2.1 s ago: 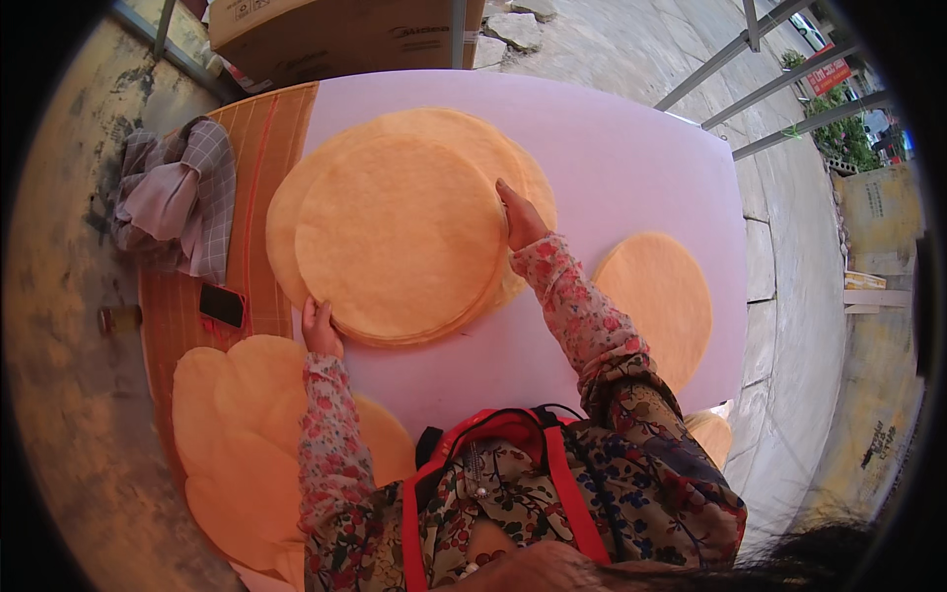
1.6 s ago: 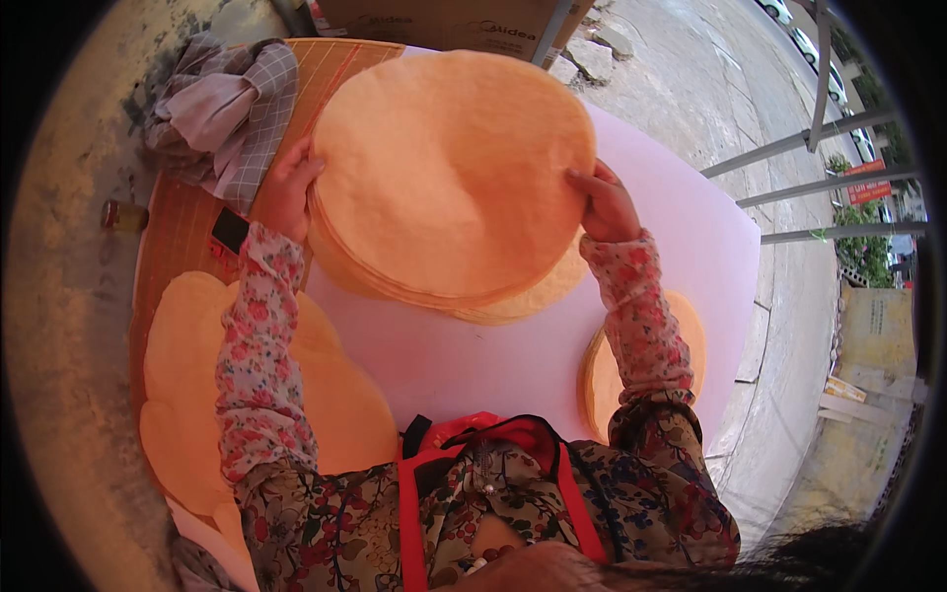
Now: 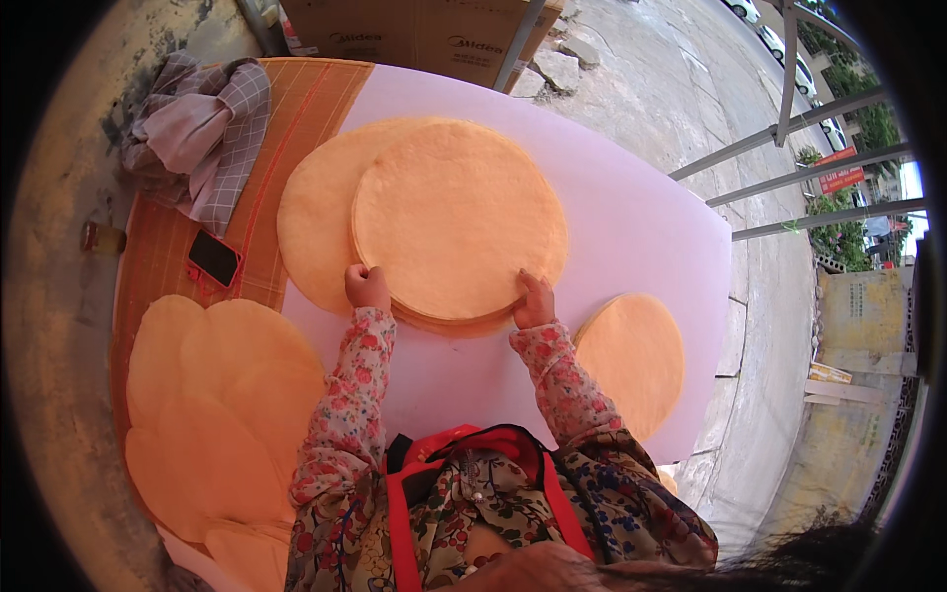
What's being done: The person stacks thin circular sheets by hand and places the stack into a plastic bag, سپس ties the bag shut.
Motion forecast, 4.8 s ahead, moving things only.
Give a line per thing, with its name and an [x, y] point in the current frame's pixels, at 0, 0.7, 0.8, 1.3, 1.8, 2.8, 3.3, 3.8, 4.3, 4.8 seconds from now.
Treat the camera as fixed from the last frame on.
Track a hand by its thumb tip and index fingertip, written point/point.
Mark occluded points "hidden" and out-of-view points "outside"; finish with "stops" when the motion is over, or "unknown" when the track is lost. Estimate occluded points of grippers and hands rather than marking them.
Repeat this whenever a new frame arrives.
batch of thin round yellow sheets: [456, 222] [436, 237] [436, 236] [561, 288] [626, 372] [615, 363] hidden hidden hidden hidden
batch of thin round yellow sheets: hidden hidden hidden hidden [444, 213] [444, 213] [444, 213] [444, 213] [443, 215] [434, 142]
left hand: [373, 268]/[368, 272] [344, 270]/[329, 241] [346, 271]/[333, 239] [468, 236]/[472, 216] [565, 378]/[571, 356] [552, 359]/[542, 340] [543, 350]/[536, 335] [434, 303]/[434, 299] [450, 314]/[447, 300] [457, 306]/[462, 296]
right hand: [519, 276]/[521, 266] [532, 234]/[542, 213] [529, 231]/[537, 206] [648, 290]/[650, 265] [676, 400]/[683, 383] [662, 394]/[667, 379] [587, 394]/[595, 368] [527, 272]/[527, 265] [514, 253]/[518, 253] [494, 134]/[493, 105]

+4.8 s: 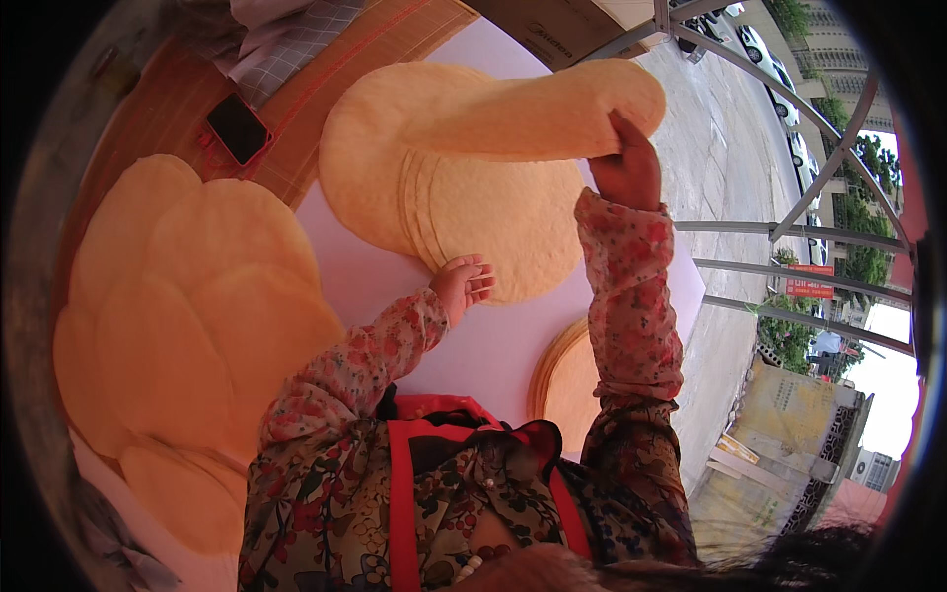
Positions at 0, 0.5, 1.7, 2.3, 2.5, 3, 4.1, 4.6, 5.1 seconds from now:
batch of thin round yellow sheets: [540, 115] [513, 209] [522, 199] [562, 174] [526, 200] [527, 197] [522, 206] [571, 183] [518, 202]
left hand: [476, 267]/[480, 259] [436, 209]/[460, 202] [468, 225]/[464, 213] [456, 221]/[460, 230] [457, 223]/[457, 230] [471, 236]/[471, 243] [448, 240]/[450, 241] [423, 247]/[423, 245] [442, 239]/[441, 239]
right hand: [596, 136]/[607, 113] [579, 254]/[589, 248] [478, 245]/[489, 227] [546, 229]/[538, 217] [479, 249]/[480, 241] [477, 250]/[480, 238] [467, 255]/[469, 252] [603, 207]/[606, 211] [466, 248]/[464, 242]

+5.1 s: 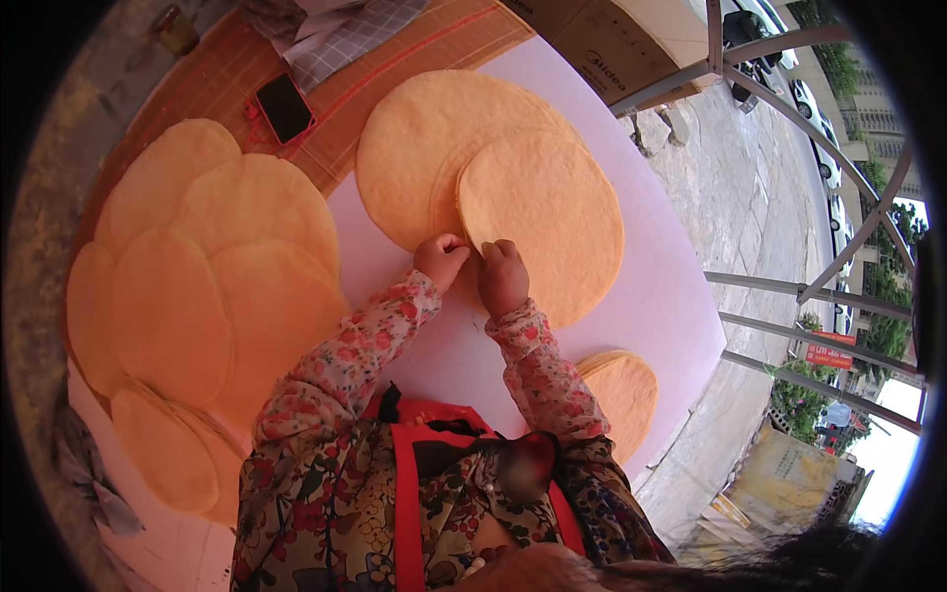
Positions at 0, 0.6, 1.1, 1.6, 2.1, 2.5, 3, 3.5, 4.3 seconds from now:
batch of thin round yellow sheets: [543, 222] [613, 209] [549, 224] [541, 216] [535, 219] [655, 209] [542, 223] [544, 227] [538, 213]
left hand: [464, 249]/[464, 249] [437, 254]/[434, 249] [439, 250]/[438, 245] [443, 244]/[439, 241] [462, 249]/[465, 243] [438, 249]/[439, 245] [443, 241]/[441, 237] [468, 252]/[464, 259] [445, 244]/[445, 245]
right hand: [486, 261]/[484, 254] [651, 236]/[646, 246] [494, 252]/[490, 243] [485, 255]/[482, 252] [466, 249]/[472, 247] [688, 222]/[679, 214] [490, 262]/[487, 254] [472, 265]/[478, 256] [476, 243]/[478, 233]

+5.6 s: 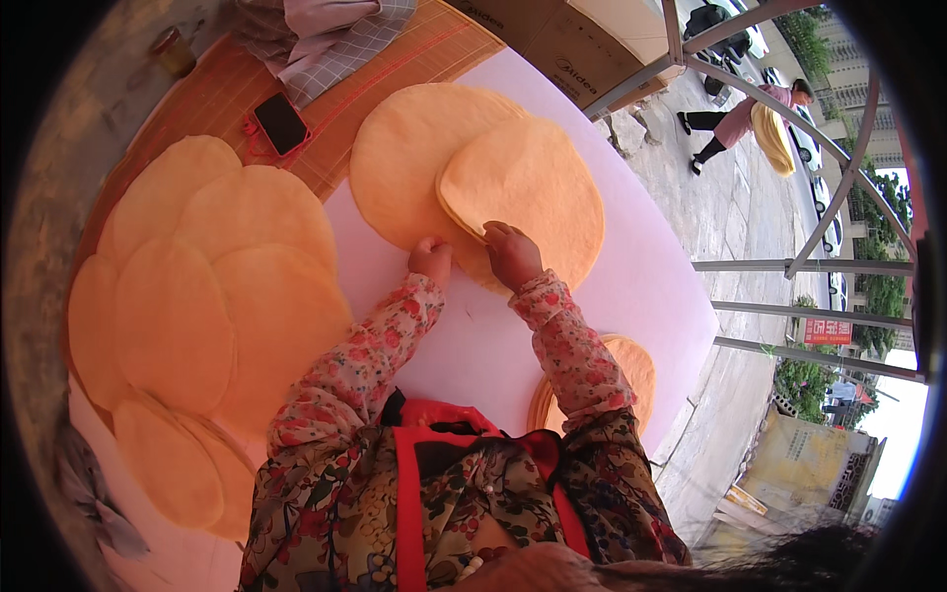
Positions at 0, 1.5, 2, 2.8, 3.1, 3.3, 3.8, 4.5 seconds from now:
batch of thin round yellow sheets: [524, 197] [534, 214] [528, 222] [529, 228] stops
left hand: [442, 245]/[443, 246] [464, 228]/[463, 239] [427, 205]/[427, 199] [440, 206]/[435, 210] [444, 206]/[434, 203] [439, 203]/[434, 198] [470, 216]/[448, 193] [451, 210]/[448, 215]
right hand: [491, 242]/[486, 234] [537, 314]/[515, 305] [591, 282]/[594, 278] [600, 272]/[595, 276] stops

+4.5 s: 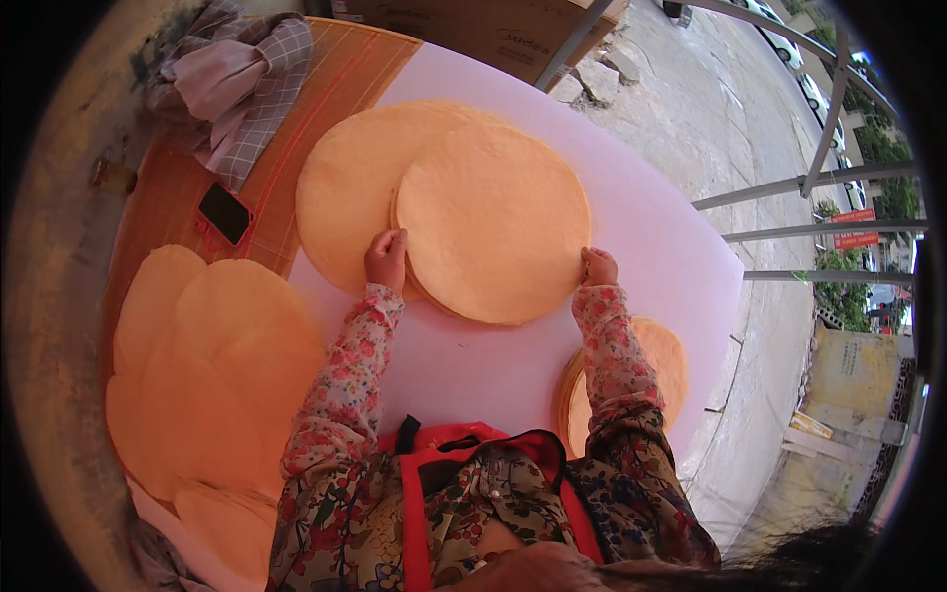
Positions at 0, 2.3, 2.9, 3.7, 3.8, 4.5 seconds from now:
batch of thin round yellow sheets: [493, 223] [621, 387] hidden hidden hidden hidden
left hand: [401, 232]/[402, 237] [561, 385]/[555, 378] [515, 355]/[508, 343] [374, 269]/[385, 272] [373, 269]/[383, 273] [492, 351]/[481, 341]
right hand: [582, 245]/[583, 247] [666, 415]/[667, 403] [614, 401]/[626, 382] [479, 266]/[477, 267] [475, 268]/[475, 268] [487, 409]/[485, 396]

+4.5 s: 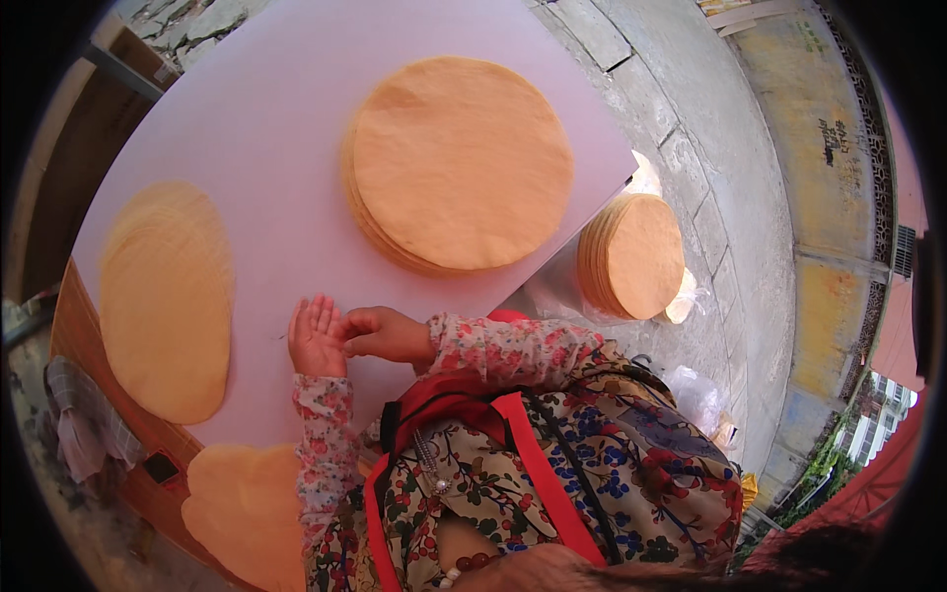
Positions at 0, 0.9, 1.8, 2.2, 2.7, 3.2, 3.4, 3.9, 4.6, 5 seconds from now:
thick stack of round yellow sheets: [459, 166] [471, 169] [456, 174] [498, 178] [496, 196] [523, 209] [520, 210] [569, 224] [664, 275] [648, 268]
left hand: [301, 307]/[304, 299] [355, 222]/[350, 227] [333, 230]/[334, 220] [360, 246]/[362, 223] [320, 233]/[335, 221] [412, 165]/[392, 152] [409, 166]/[388, 157] [465, 190]/[465, 183] [641, 281]/[633, 269] [618, 271]/[609, 262]
right hand: [348, 348]/[339, 340] [529, 276]/[518, 278] [547, 198]/[531, 196] [535, 242]/[511, 237] [546, 247]/[539, 232] [582, 246]/[576, 233] [579, 245]/[570, 234] [611, 255]/[603, 243] [702, 295]/[699, 283] [690, 285]/[686, 275]

